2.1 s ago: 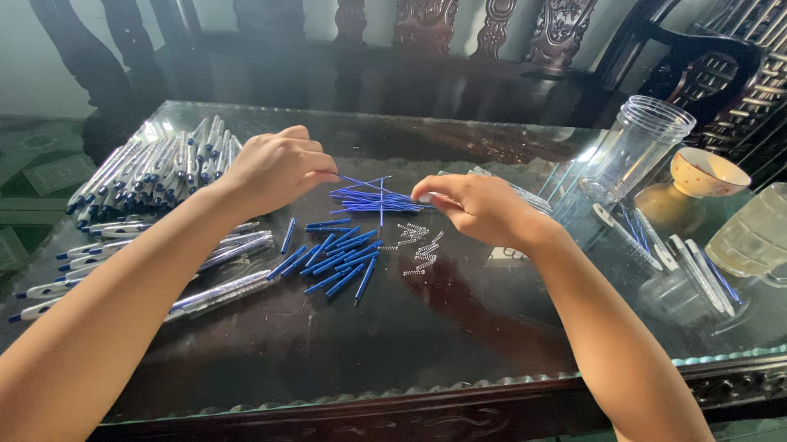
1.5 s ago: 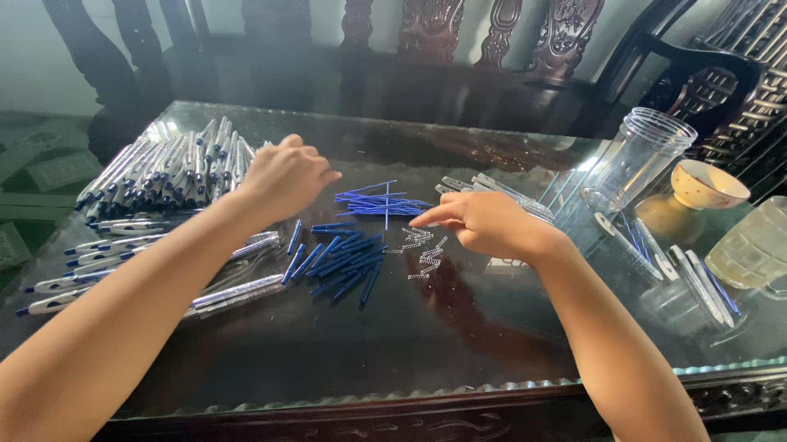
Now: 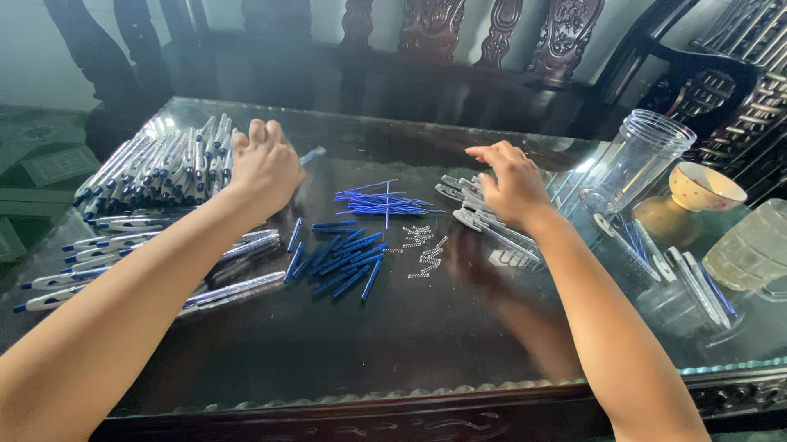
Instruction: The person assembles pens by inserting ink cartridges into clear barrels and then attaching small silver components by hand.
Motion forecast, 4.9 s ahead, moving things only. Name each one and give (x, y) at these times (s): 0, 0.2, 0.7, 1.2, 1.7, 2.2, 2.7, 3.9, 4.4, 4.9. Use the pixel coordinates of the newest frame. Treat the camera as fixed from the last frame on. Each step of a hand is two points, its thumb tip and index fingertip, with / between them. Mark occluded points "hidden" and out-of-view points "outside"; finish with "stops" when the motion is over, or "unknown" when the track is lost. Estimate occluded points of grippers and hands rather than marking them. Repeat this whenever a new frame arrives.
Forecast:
white and clear pen: (295, 165) (329, 142) (445, 173) (409, 193) (410, 190) (470, 189) (456, 196) (427, 202) (460, 200) (462, 223)
left hand: (290, 168)/(275, 161) (329, 137)/(307, 125) (425, 247)/(405, 220) (394, 176)/(380, 178) (387, 165)/(371, 197) (348, 193)/(338, 210) (377, 223)/(363, 214) (387, 190)/(393, 209) (361, 185)/(364, 190) (349, 187)/(348, 186)
right hand: (484, 178)/(468, 156) (453, 177)/(449, 161) (447, 167)/(461, 112) (424, 198)/(407, 189) (420, 200)/(399, 175) (454, 184)/(428, 170) (441, 205)/(412, 208) (431, 207)/(402, 200) (446, 210)/(420, 195) (464, 239)/(435, 231)

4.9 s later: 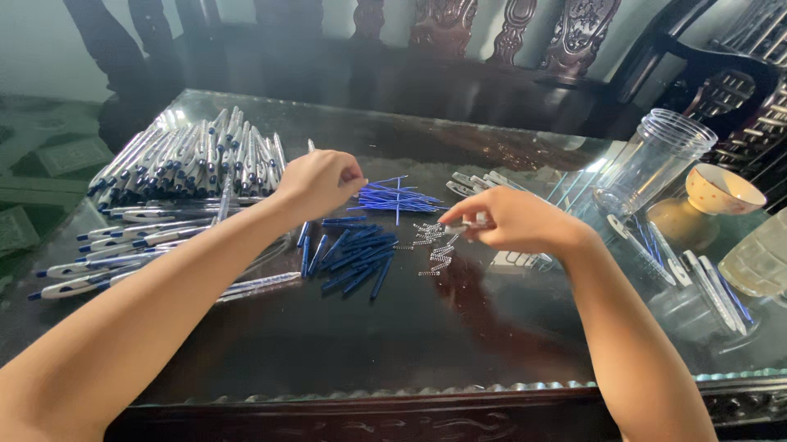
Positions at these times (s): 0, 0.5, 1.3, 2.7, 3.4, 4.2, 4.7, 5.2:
white and clear pen: (311, 147) (311, 154) (310, 162) (417, 206) (475, 196) (459, 186) (475, 216) (483, 224)
thin blue ink cartridge: hidden hidden hidden hidden hidden (410, 182) (383, 180) (371, 177)
left hand: (357, 184)/(357, 183) (337, 173)/(317, 157) (314, 183)/(300, 184) (397, 199)/(377, 225) (360, 244)/(346, 228) (393, 179)/(397, 205) (356, 175)/(361, 183) (335, 191)/(330, 189)
right hand: (474, 240)/(445, 231) (483, 231)/(464, 222) (485, 190)/(469, 171) (426, 212)/(398, 199) (455, 202)/(443, 197) (452, 192)/(429, 185) (462, 221)/(436, 219) (482, 233)/(449, 222)

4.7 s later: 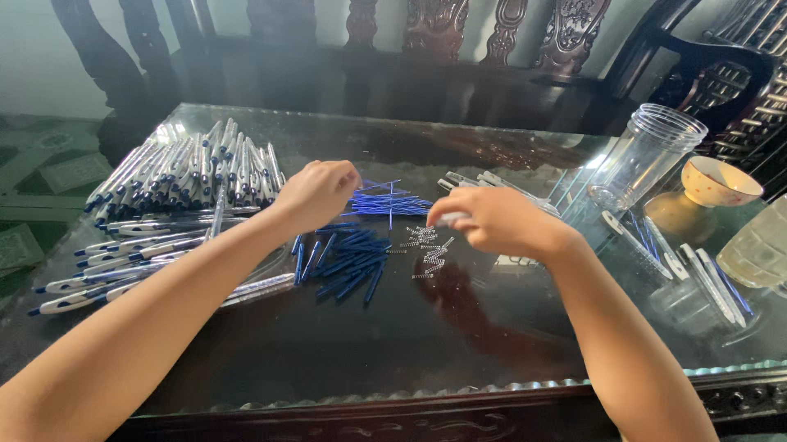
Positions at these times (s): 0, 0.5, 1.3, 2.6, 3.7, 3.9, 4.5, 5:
white and clear pen: (258, 286) (258, 286) (258, 286) (285, 260) (399, 201) (402, 198) (459, 191) (458, 206)
left hand: (349, 181)/(354, 188) (328, 197)/(324, 196) (321, 246)/(287, 236) (309, 239)/(315, 238) (394, 204)/(381, 209) (396, 191)/(382, 220) (349, 249)/(331, 239) (365, 190)/(356, 195)
right hand: (455, 223)/(430, 222) (476, 234)/(443, 225) (488, 198)/(469, 180) (451, 188)/(445, 169) (422, 204)/(415, 205) (417, 207)/(399, 195) (459, 195)/(430, 190) (448, 210)/(428, 207)

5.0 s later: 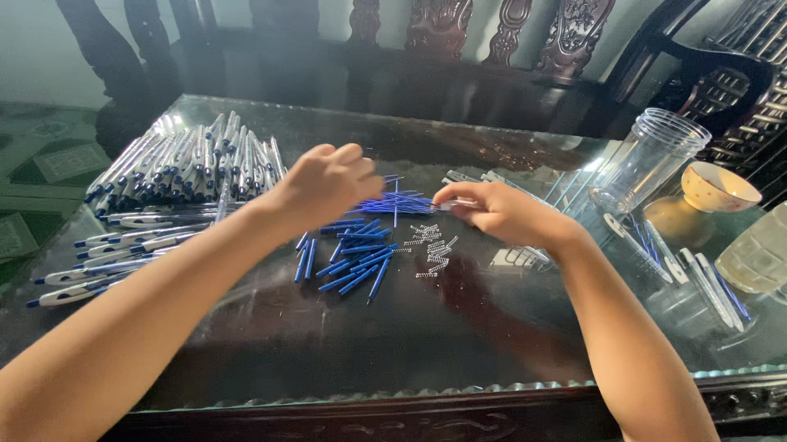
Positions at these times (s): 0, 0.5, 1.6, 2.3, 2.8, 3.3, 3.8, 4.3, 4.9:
white and clear pen: hidden hidden (254, 224) (423, 196) (418, 200) (466, 177) (442, 210) (477, 222) hidden
left hand: (368, 186)/(359, 192) (349, 187)/(331, 191) (299, 207)/(298, 201) (417, 176)/(408, 198) (411, 199)/(398, 218) (348, 204)/(331, 218) (398, 211)/(387, 204) (345, 172)/(330, 175) (262, 241)/(261, 223)
right hand: (452, 209)/(432, 205) (468, 228)/(458, 218) (476, 181)/(464, 160) (422, 208)/(433, 189) (421, 206)/(429, 207) (466, 178)/(450, 168) (430, 211)/(413, 210) (469, 231)/(460, 217) (485, 186)/(480, 167)

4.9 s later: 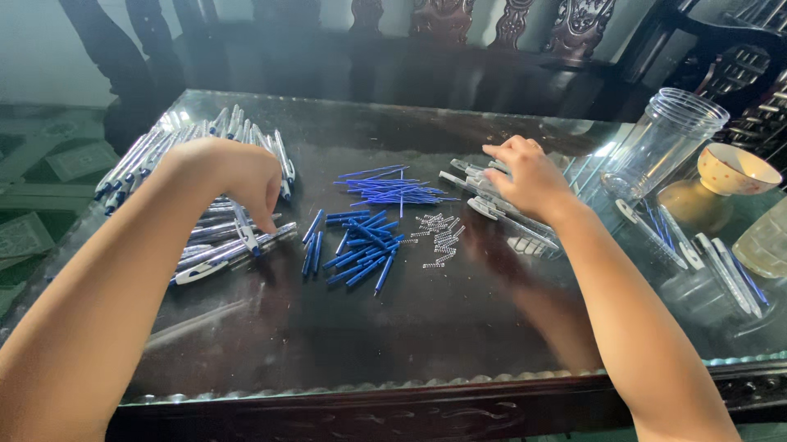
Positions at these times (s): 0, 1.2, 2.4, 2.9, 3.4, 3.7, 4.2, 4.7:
white and clear pen: (246, 228) (435, 189) (469, 186) (447, 206) (470, 189) (470, 216) (503, 168) hidden
left hand: (265, 234)/(264, 216) (421, 197)/(417, 188) (352, 234)/(343, 229) (420, 226)/(411, 225) (372, 180)/(371, 185) (370, 181)/(366, 185) (286, 200)/(281, 196) (263, 240)/(253, 228)
right hand: (491, 174)/(485, 155) (423, 204)/(416, 162) (459, 193)/(448, 181) (437, 211)/(433, 208) (464, 197)/(444, 192) (469, 230)/(443, 223) (515, 177)/(492, 167) (500, 170)/(486, 150)

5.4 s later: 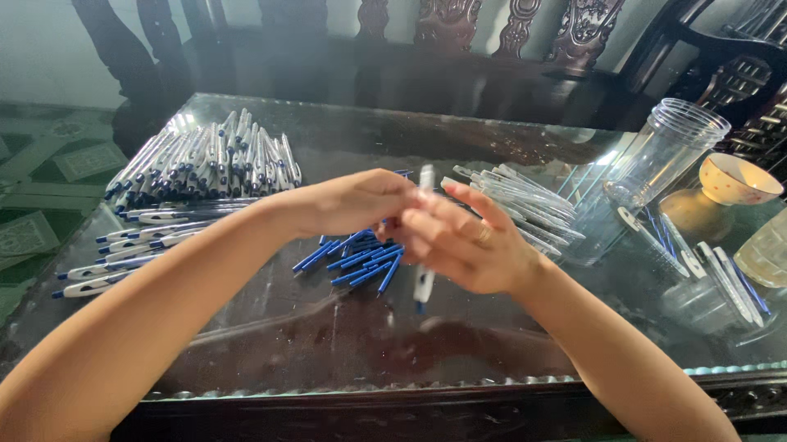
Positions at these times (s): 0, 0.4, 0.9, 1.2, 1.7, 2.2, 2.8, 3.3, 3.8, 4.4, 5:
white and clear pen: (424, 239) (445, 169) (429, 182) (433, 187) (444, 196) (455, 194) (457, 203) (467, 202) (447, 208) (487, 216) hidden
left hand: (416, 199)/(409, 227) (419, 171)/(422, 173) (413, 177)/(402, 203) (412, 178)/(405, 202) (422, 184)/(401, 210) (399, 165)/(385, 189) (395, 196)/(385, 202) (380, 241)/(362, 219) (415, 223)/(415, 229) (368, 180)/(364, 180) (219, 263)/(226, 244)
right hand: (407, 245)/(407, 231) (447, 180)/(443, 178) (431, 193)/(419, 179) (432, 194)/(426, 183) (439, 198)/(435, 214) (444, 204)/(427, 195) (437, 209)/(421, 203) (450, 212)/(441, 201) (435, 216)/(426, 211) (486, 224)/(469, 218) (494, 179)/(484, 162)

